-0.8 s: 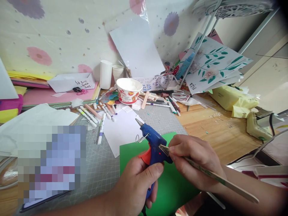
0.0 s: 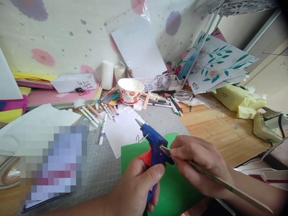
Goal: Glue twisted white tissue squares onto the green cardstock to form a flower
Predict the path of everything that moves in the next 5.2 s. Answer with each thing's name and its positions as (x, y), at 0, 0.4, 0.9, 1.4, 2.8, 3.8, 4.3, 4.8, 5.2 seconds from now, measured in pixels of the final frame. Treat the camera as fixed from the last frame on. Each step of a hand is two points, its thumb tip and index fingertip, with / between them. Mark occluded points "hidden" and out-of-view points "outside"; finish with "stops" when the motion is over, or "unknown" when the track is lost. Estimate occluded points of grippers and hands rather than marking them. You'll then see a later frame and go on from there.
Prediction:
long wooden craft stick: (220, 182) (218, 178) (218, 180) (218, 188) (228, 173) (226, 186) (204, 148) (197, 156) (194, 166)
left hand: (166, 162)/(161, 177) (166, 161)/(160, 177) (166, 161)/(161, 176) (164, 161)/(160, 178) (169, 168)/(168, 174) (172, 166)/(163, 180) (169, 163)/(167, 173) (171, 171)/(167, 176) (168, 170)/(167, 178)
right hand: (175, 154)/(175, 165) (175, 155)/(176, 166) (174, 155)/(174, 166) (176, 157)/(177, 169) (182, 159)/(192, 173) (176, 160)/(183, 173) (173, 145)/(170, 139) (154, 154)/(160, 146) (161, 151)/(160, 140)

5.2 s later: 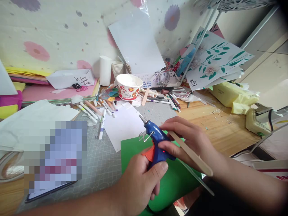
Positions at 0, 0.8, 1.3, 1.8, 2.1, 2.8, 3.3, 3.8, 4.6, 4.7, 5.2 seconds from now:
blue hot glue gun: (158, 142) (160, 144) (161, 145) (162, 145) (162, 145) (164, 147) (163, 145) (164, 145) (255, 115) (239, 124) (192, 136)
long wooden craft stick: (190, 153) (192, 154) (191, 154) (191, 162) (195, 159) (221, 172) (199, 139) (209, 130) stops
green cardstock sheet: (166, 173) (166, 173) (166, 173) (166, 173) (166, 173) (166, 173) (166, 173) (166, 173) (160, 173) (159, 173) (154, 175)
left hand: (166, 161)/(165, 168) (166, 171)/(166, 171) (170, 175)/(167, 173) (169, 176)/(167, 174) (168, 176)/(165, 177) (170, 177)/(167, 176) (171, 171)/(167, 170) (172, 166)/(165, 178) (172, 211)/(179, 176) (168, 206)/(181, 181) outside
right hand: (159, 143)/(159, 133) (163, 145)/(160, 134) (168, 144)/(163, 139) (165, 150)/(164, 140) (165, 148)/(166, 141) (185, 143)/(173, 135) (203, 127)/(193, 127) (190, 135)/(181, 138) (230, 125)/(222, 123) (221, 131)/(215, 127) (186, 147)/(179, 145)

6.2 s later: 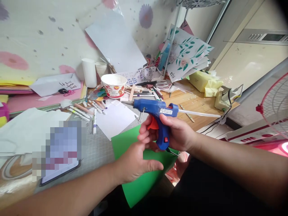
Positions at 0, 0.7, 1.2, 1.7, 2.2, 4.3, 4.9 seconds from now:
blue hot glue gun: (158, 112) (164, 106) (162, 111) (162, 111) (161, 113) hidden (159, 142)
left hand: (169, 165)/(163, 143) (164, 160)/(155, 171) (122, 201)/(125, 208) unknown
right hand: (163, 114)/(148, 123) (161, 105)/(156, 115) (158, 109)/(155, 117) (156, 110)/(151, 114) (157, 113)/(154, 121) unknown

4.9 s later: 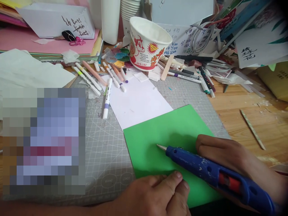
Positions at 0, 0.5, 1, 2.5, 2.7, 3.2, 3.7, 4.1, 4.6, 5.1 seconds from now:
blue hot glue gun: (209, 171) (205, 170) (201, 168) (205, 178) (206, 178) (209, 181) (209, 182) (211, 182) (209, 182) (207, 183)
left hand: (187, 202)/(186, 188) (163, 152)/(179, 162) (162, 145)/(173, 153) (166, 149)/(169, 162) (169, 150)/(176, 165) (175, 155)/(175, 165) (177, 154)/(176, 170) (175, 155)/(179, 170) (169, 154)/(174, 161) (175, 156)/(171, 170)
right hand: (195, 168)/(213, 177) (194, 165)/(204, 173) (202, 169)/(207, 171) (199, 171)/(204, 178) (199, 172)/(204, 177) (202, 174)/(207, 179) (202, 176)/(205, 179) (201, 174)/(206, 179) (200, 176)/(205, 179) (201, 180)/(206, 181)

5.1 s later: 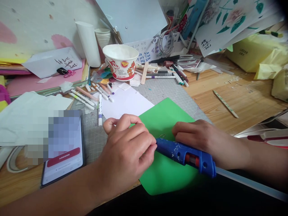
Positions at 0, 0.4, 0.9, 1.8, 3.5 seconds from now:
blue hot glue gun: (183, 154) (185, 154) (186, 160) (192, 154) hidden
left hand: (151, 138)/(151, 149) (148, 137)/(154, 146) (149, 144)/(153, 156) (146, 138)/(152, 142) outside
right hand: (176, 151)/(185, 153) (178, 147)/(184, 153) (178, 157)/(186, 157) (180, 148)/(188, 153) unknown

